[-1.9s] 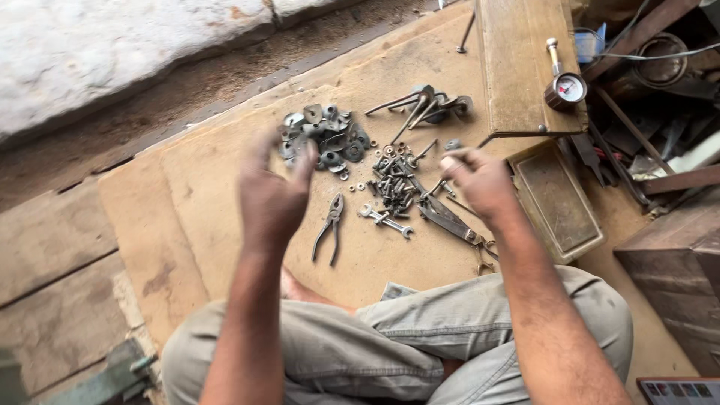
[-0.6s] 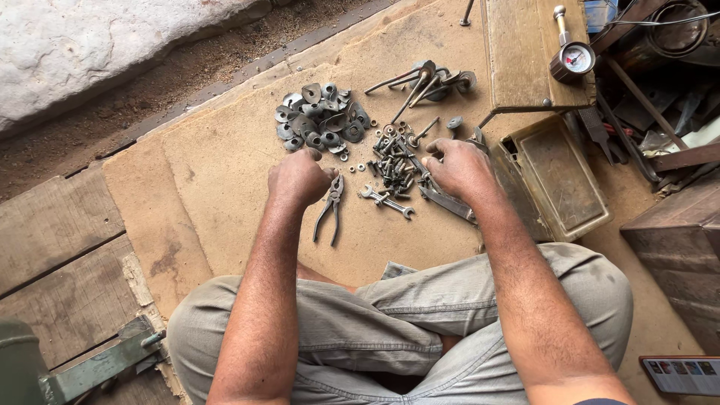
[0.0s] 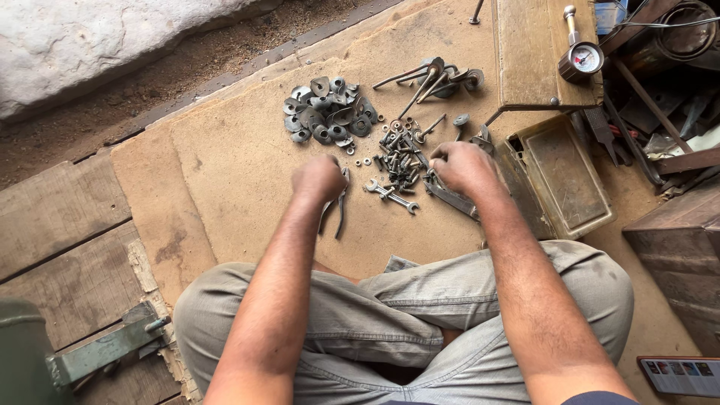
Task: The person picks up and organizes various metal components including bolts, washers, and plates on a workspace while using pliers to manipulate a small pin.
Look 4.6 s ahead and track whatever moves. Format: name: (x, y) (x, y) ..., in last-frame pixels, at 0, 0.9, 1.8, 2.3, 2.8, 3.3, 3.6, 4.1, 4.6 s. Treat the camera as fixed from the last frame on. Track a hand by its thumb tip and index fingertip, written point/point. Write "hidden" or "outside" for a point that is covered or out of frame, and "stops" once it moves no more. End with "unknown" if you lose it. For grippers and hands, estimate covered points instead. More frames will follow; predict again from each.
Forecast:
metal pliers: (340, 200) (340, 200) (341, 196) (347, 178) (358, 157) (380, 162) (373, 155) (357, 139) (358, 143)
short bolt with nut: hidden hidden (405, 162) (408, 152) (416, 150) (414, 141) (432, 133) (384, 151) (383, 158)
left hand: (338, 178)/(335, 178) (379, 181)/(375, 175) (345, 198)/(322, 186) (349, 190)/(340, 192) (363, 164)/(371, 164) (385, 171)/(393, 173) (380, 166)/(389, 168) (366, 151)/(370, 153) (368, 158)/(372, 157)
right hand: (432, 166)/(435, 164) (401, 186)/(403, 175) (403, 165)/(408, 160) (407, 157)/(411, 149) (415, 158)/(422, 146) (429, 143)/(428, 135) (446, 135)/(443, 130) (394, 160)/(396, 150) (384, 168)/(386, 151)

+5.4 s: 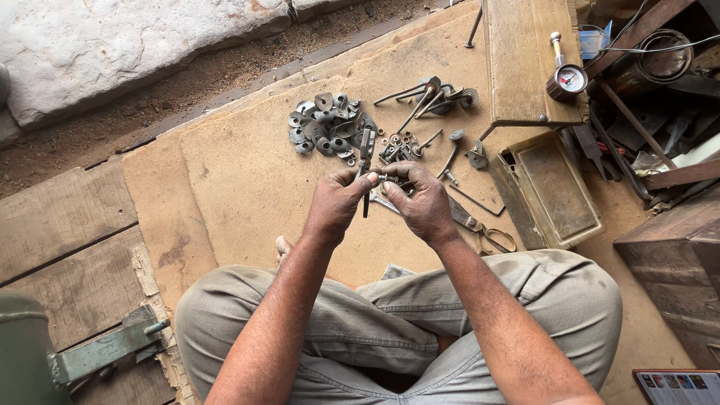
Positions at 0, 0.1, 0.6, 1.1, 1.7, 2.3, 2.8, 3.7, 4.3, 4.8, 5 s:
metal pliers: (364, 164) (364, 164) (365, 165) (366, 162) (369, 166) (370, 166) (367, 161) (382, 177) stops
short bolt with nut: (387, 178) (387, 178) (387, 178) (389, 176) (390, 178) (390, 176) (386, 173) (399, 164) stops
left hand: (374, 177)/(377, 175) (373, 177)/(376, 175) (374, 176)/(376, 176) (374, 176)/(377, 174) (377, 176)/(381, 173) (378, 176)/(382, 175) (376, 172)/(380, 172) (386, 184)/(391, 189) (386, 190)/(385, 198) stops
right hand: (385, 186)/(385, 173) (385, 186)/(386, 173) (383, 187)/(387, 173) (383, 185)/(386, 170) (385, 187)/(386, 174) (387, 187)/(387, 167) (395, 181)/(393, 169) (403, 169)/(403, 159) stops

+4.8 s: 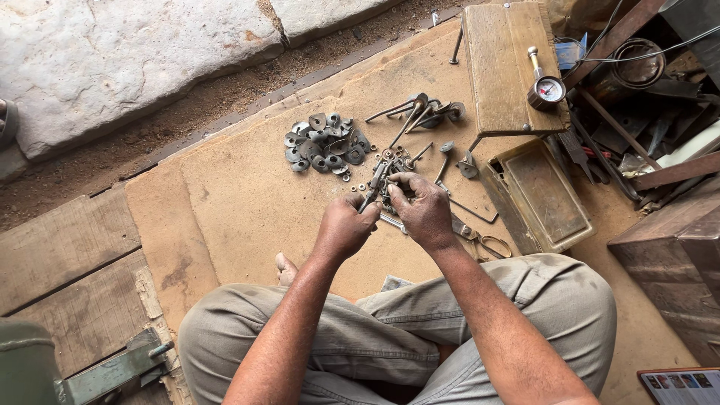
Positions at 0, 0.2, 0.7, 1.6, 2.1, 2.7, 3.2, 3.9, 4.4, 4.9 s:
metal pliers: (371, 195) (368, 193) (377, 195) (331, 178) (340, 182) (368, 188) (372, 190) (375, 193) (379, 194) (360, 183)
small silver wrench: (390, 220) (390, 220) (390, 220) (380, 227) (407, 173) (418, 169) (418, 174) (420, 175) (426, 169) (424, 168)
short bolt with nut: (388, 182) (386, 178) (394, 172) (343, 153) (354, 160) (381, 168) (388, 174) (396, 180) (397, 181) (374, 166)
left hand: (377, 205)/(373, 216) (378, 206)/(373, 214) (376, 210)/(362, 199) (332, 170)/(348, 201) (332, 172)/(354, 207) (357, 177)/(372, 216) (364, 179)/(375, 218) (371, 184)/(375, 223) (379, 190)/(371, 227) (360, 177)/(362, 216)
right hand: (391, 187)/(392, 178) (393, 188)/(392, 174) (375, 197)/(373, 205) (398, 236)/(397, 225) (399, 189)/(399, 193) (436, 150)/(419, 165) (432, 153)/(419, 171) (428, 155)/(422, 172) (405, 178)/(406, 188) (415, 165)/(405, 172)

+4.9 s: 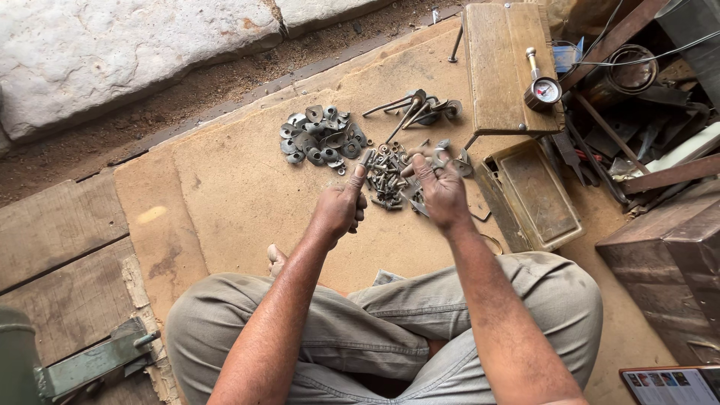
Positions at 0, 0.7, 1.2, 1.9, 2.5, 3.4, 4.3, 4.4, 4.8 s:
metal pliers: (362, 174) (367, 179) (366, 177) (357, 183) (343, 223) (344, 235) stops
small silver wrench: (428, 161) (413, 172) (416, 175) (418, 167) (404, 176) (390, 195) (383, 212) (382, 214) (379, 221)
short bolt with nut: (376, 159) (382, 171) (392, 172) (397, 170) (387, 177) (377, 199) (423, 180) hidden hidden
left hand: (361, 168)/(361, 208) (366, 174)/(362, 212) (369, 176)/(361, 213) (365, 192)/(362, 205) (346, 202)/(335, 206) (335, 183)/(336, 186) (337, 203)/(333, 198) (338, 206)/(337, 200) (362, 213)/(355, 203)
right hand: (417, 159)/(407, 165) (388, 178)/(389, 171) (394, 178)/(395, 167) (398, 172)/(398, 174) (386, 181)/(386, 179) (378, 204)/(379, 203) (428, 168)/(425, 154) (422, 185)/(413, 172) (392, 221)/(389, 211)

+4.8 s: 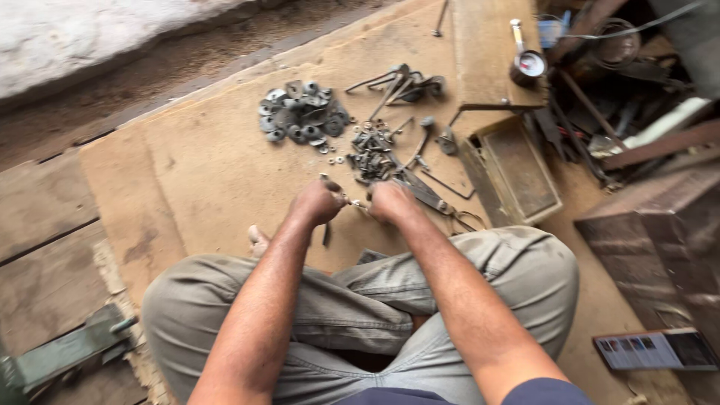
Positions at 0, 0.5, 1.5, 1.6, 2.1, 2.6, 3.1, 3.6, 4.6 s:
small silver wrench: (361, 207) (376, 223) (376, 223) (376, 223) (376, 223) (376, 223) (376, 223) hidden hidden
large metal scissors: (441, 205) (441, 205) (441, 205) (441, 205) (409, 214) (407, 258) (283, 345) (290, 313) (310, 202)
gray metal washer plate: (447, 142) (446, 141) (346, 170) (350, 174) (322, 189) (333, 215) (315, 185) (305, 188) (306, 149)
left hand: (344, 200)/(336, 190) (345, 191)/(332, 178) (351, 163)/(353, 169) (346, 160)/(348, 165) (328, 163)/(329, 163) (347, 183)/(351, 189) (327, 156)/(333, 181) (307, 152)/(331, 169) (312, 144)/(314, 127)
right hand: (374, 208)/(371, 197) (444, 157)/(446, 136) (371, 168)/(371, 157) (385, 169)/(385, 161) (428, 205)/(432, 196) (404, 181)/(411, 171) (353, 208)/(354, 189) (360, 231)/(364, 216) (351, 216)/(350, 217)

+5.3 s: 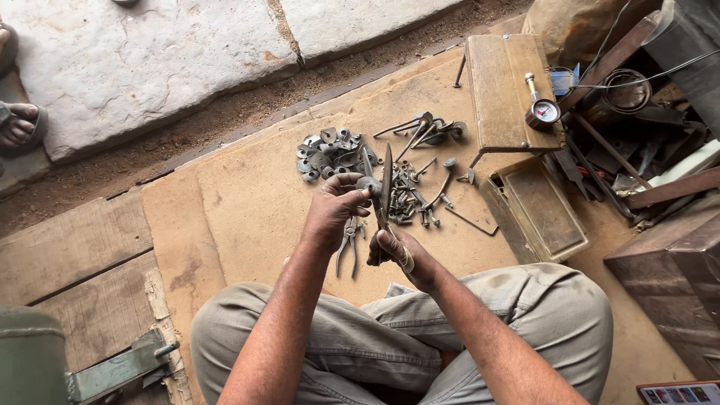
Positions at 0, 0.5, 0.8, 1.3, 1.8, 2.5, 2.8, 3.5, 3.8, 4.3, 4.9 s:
large metal scissors: (381, 211) (378, 212) (377, 211) (373, 212) (378, 212) (369, 221) (364, 218) (369, 218) (366, 219) (372, 210) (374, 214)
gray metal washer plate: (368, 187) (367, 188) (365, 187) (360, 183) (365, 191) (357, 202) (350, 196) (358, 199) (353, 196) (356, 184) (370, 197)
left hand: (366, 189)/(364, 180) (365, 188)/(363, 190) (363, 187)/(362, 188) (357, 181)/(359, 188) (361, 185)/(363, 193) (356, 196)/(355, 203) (348, 188)/(346, 197) (356, 195)/(354, 201) (349, 190)/(347, 198) (357, 185)/(362, 196) (369, 193)/(367, 198)
right hand: (384, 233)/(373, 250) (379, 234)/(371, 253) (378, 232)/(375, 250) (362, 247)/(370, 251) (372, 244)/(376, 253) (368, 252)/(373, 260) (363, 256)/(373, 260) (369, 245)/(373, 256) (365, 254)/(374, 259) (363, 240)/(368, 248) (382, 232)/(376, 252)

